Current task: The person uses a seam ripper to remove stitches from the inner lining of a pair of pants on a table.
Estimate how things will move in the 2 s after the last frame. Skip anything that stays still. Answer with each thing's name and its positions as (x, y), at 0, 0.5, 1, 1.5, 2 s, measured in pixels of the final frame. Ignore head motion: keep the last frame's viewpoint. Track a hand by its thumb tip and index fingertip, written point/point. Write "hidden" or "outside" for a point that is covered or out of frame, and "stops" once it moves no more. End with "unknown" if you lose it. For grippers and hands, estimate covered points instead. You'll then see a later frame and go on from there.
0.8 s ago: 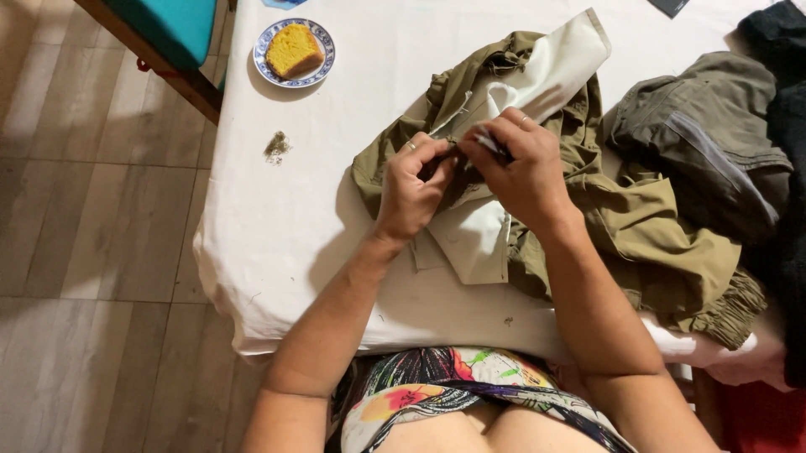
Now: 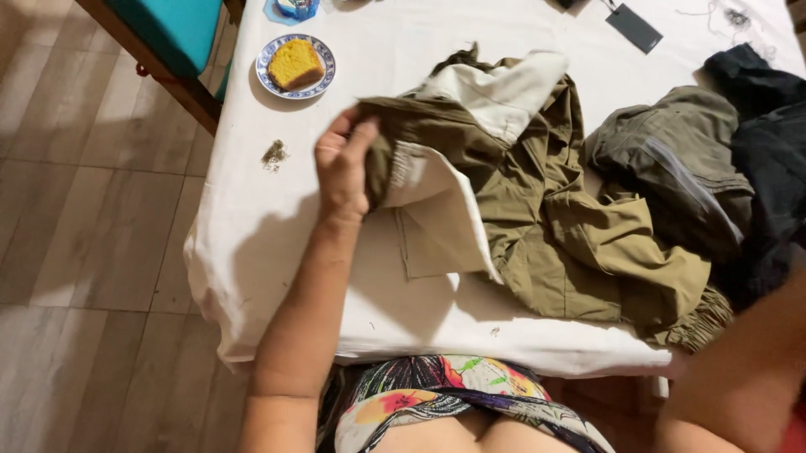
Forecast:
olive green pants with white pocket lining: (529, 201) (511, 185) (512, 193) (528, 197) (536, 202)
small dark seam ripper: hidden hidden hidden (481, 149) (526, 199)
left hand: (373, 124)/(372, 103) (251, 81)/(243, 61) (286, 112)/(272, 79) (485, 93)/(447, 85) (491, 105)/(498, 109)

